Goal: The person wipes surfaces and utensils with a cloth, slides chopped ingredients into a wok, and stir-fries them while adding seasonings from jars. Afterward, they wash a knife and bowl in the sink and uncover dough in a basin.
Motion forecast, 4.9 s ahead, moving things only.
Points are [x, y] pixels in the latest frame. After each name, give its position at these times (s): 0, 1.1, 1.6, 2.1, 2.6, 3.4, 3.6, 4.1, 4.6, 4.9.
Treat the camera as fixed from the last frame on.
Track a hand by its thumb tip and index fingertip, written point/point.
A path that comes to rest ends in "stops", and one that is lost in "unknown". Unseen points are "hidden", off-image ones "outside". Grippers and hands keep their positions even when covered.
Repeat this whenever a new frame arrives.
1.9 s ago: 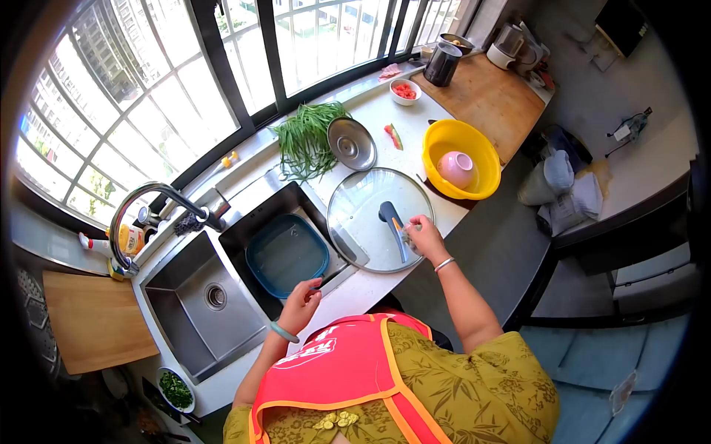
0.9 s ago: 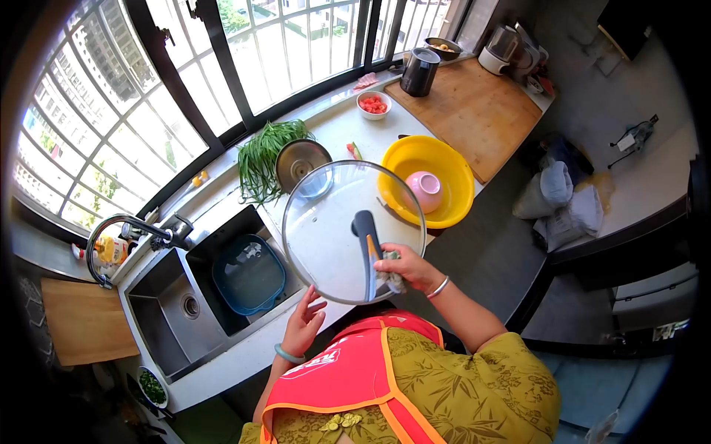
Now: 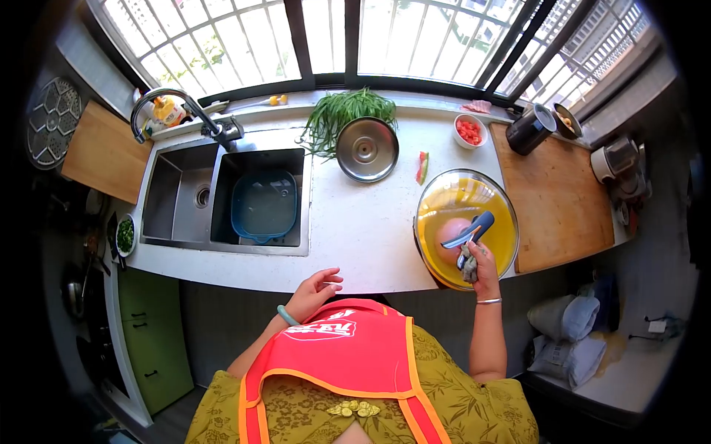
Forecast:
grey-green cloth: [468, 264] [478, 276] [347, 273] [382, 223] [347, 210] [347, 210] [347, 210] [347, 210] [392, 166] [328, 171]
small round steel lid: [367, 149] [367, 149] [367, 149] [367, 149] [367, 149] [413, 87] [412, 93] stops
left hand: [336, 287]/[339, 271] [343, 287]/[346, 272] [349, 282]/[351, 260] [319, 294]/[322, 282] [260, 297]/[261, 286] [276, 267]/[277, 260] [275, 266]/[275, 260] [285, 247]/[289, 241] [267, 264]/[269, 258] [270, 263]/[273, 258]
right hand: [471, 242]/[465, 239] [480, 255]/[478, 252] [351, 279]/[348, 267] [383, 222]/[394, 209] [358, 180]/[352, 186] [423, 92]/[419, 96] [420, 90]/[415, 95] [359, 162]/[360, 162] [390, 170]/[400, 156] [324, 185]/[328, 167]

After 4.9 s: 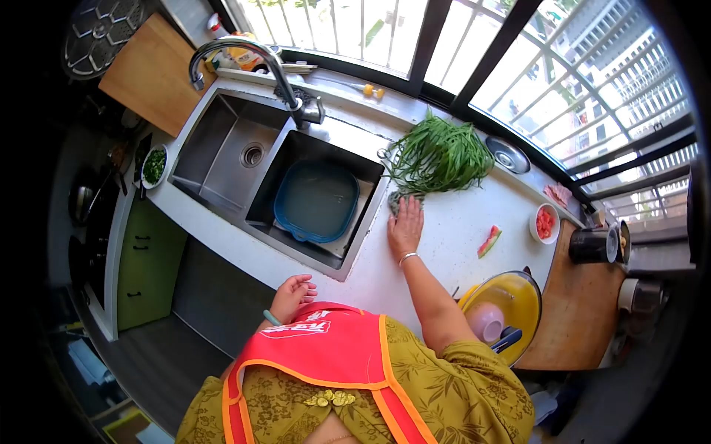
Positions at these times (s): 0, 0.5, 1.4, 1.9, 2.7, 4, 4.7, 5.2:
grey-green cloth: [402, 202] [287, 288] [381, 288] [257, 247] [271, 139] [214, 223] stops
left hand: [307, 284]/[312, 277] [315, 290]/[320, 283] [245, 322]/[248, 307] [206, 314]/[210, 302] [202, 269]/[206, 260] [169, 253]/[173, 243] [131, 290]/[131, 283] [104, 281]/[104, 277]
right hand: [393, 217]/[404, 200] [283, 299]/[277, 292] [353, 287]/[361, 270] [247, 259]/[239, 246] [265, 147]/[262, 144] [215, 233]/[214, 222] [139, 250]/[138, 249] [137, 227]/[138, 225]

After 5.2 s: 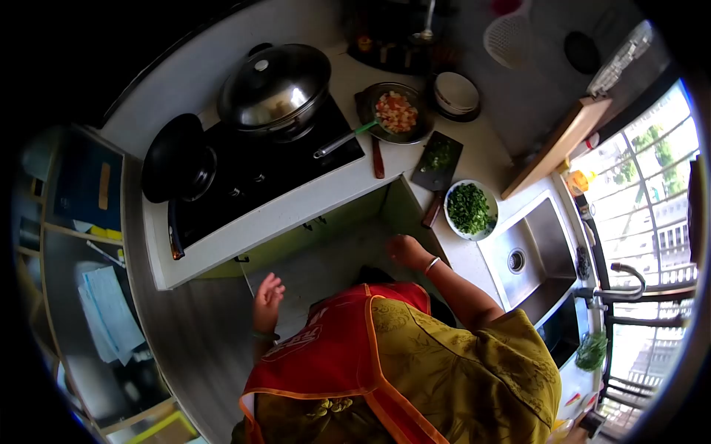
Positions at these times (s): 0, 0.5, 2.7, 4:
cleaver with wooden handle: [437, 162] [437, 162] [436, 165] [207, 177]
small pile of chopped scallions: [439, 158] [439, 158] [437, 157] [194, 178]
left hand: [276, 289]/[272, 274] [173, 232]/[157, 228] [247, 290]/[242, 280] [222, 208]/[221, 194]
right hand: [393, 253]/[391, 248] [355, 232]/[354, 233] [423, 209]/[434, 214] [246, 230]/[259, 222]

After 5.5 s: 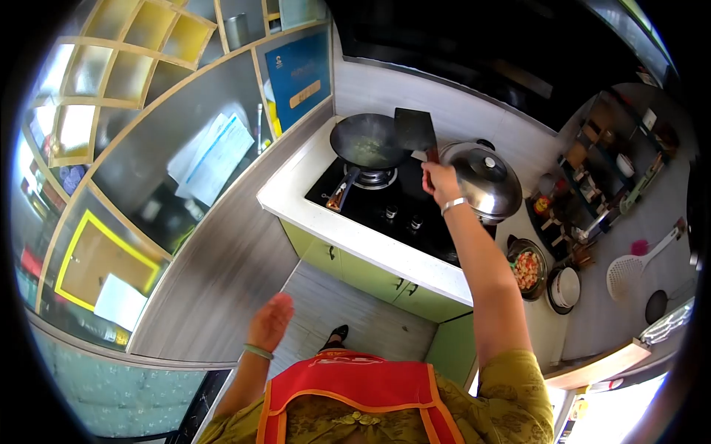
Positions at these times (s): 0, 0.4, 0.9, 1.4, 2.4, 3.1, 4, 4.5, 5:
cleaver with wooden handle: [414, 130] [430, 235] [515, 364] outside hidden hidden hidden hidden hidden
left hand: [268, 303]/[278, 294] [385, 304]/[391, 310] [408, 347]/[413, 346] [455, 377]/[457, 377] outside outside/[424, 438] [401, 388]/[400, 389] [350, 332]/[350, 334] [356, 340]/[356, 341]
right hand: [423, 164]/[426, 168] [441, 299]/[444, 300] [481, 420]/[481, 419] outside outside outside [473, 435]/[477, 432] [500, 270]/[488, 272] [497, 275]/[495, 280]

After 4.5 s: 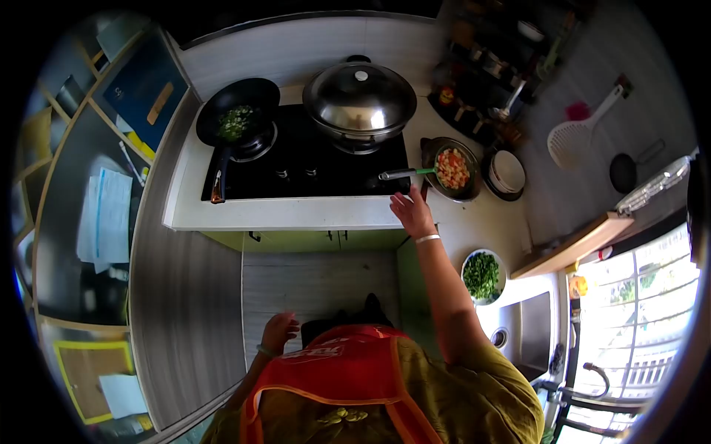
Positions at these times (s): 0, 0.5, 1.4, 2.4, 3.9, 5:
mesh strainer with green handle: [451, 169] [457, 169] [462, 180] [241, 105] [512, 255] [517, 234]
diced red and white food: [451, 169] [457, 169] [463, 181] [245, 110] [239, 123] [239, 123]
stainless steel bowl: [451, 170] [451, 170] [451, 170] [451, 170] [449, 170] [384, 241]
left hand: [290, 314]/[294, 314] [302, 318]/[306, 317] [338, 291]/[343, 288] [244, 332]/[246, 327] [439, 188]/[434, 194] [374, 286]/[378, 275]
right hand: [414, 185]/[406, 190] [416, 189]/[416, 195] [475, 242]/[473, 249] [272, 125]/[275, 119] [503, 324]/[500, 320] [398, 249]/[387, 245]

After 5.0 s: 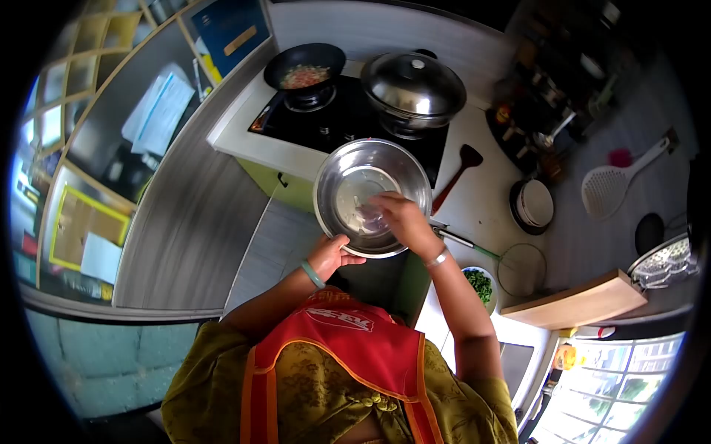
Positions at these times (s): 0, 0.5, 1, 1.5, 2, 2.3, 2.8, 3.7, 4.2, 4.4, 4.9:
stainless steel bowl: [372, 198] [262, 172] [203, 168] [184, 179] [187, 180] [193, 175] [185, 175] [208, 167] [308, 182] [402, 255] [481, 260]
left hand: [348, 237]/[358, 231] [271, 216]/[279, 204] [218, 205]/[226, 196] [202, 213]/[205, 204] [204, 215]/[210, 206] [208, 211]/[218, 203] [202, 208]/[209, 201] [220, 217]/[228, 210] [276, 216]/[285, 218] [314, 234]/[331, 234] [326, 259]/[334, 260]
right hand: [382, 210]/[373, 200] [307, 205]/[305, 209] [259, 192]/[256, 196] [233, 200]/[227, 206] [236, 202]/[237, 205] [238, 201]/[241, 202] [230, 196]/[228, 198] [282, 59]/[284, 58] [340, 226]/[345, 229] [403, 306]/[407, 299] [472, 306]/[470, 310]

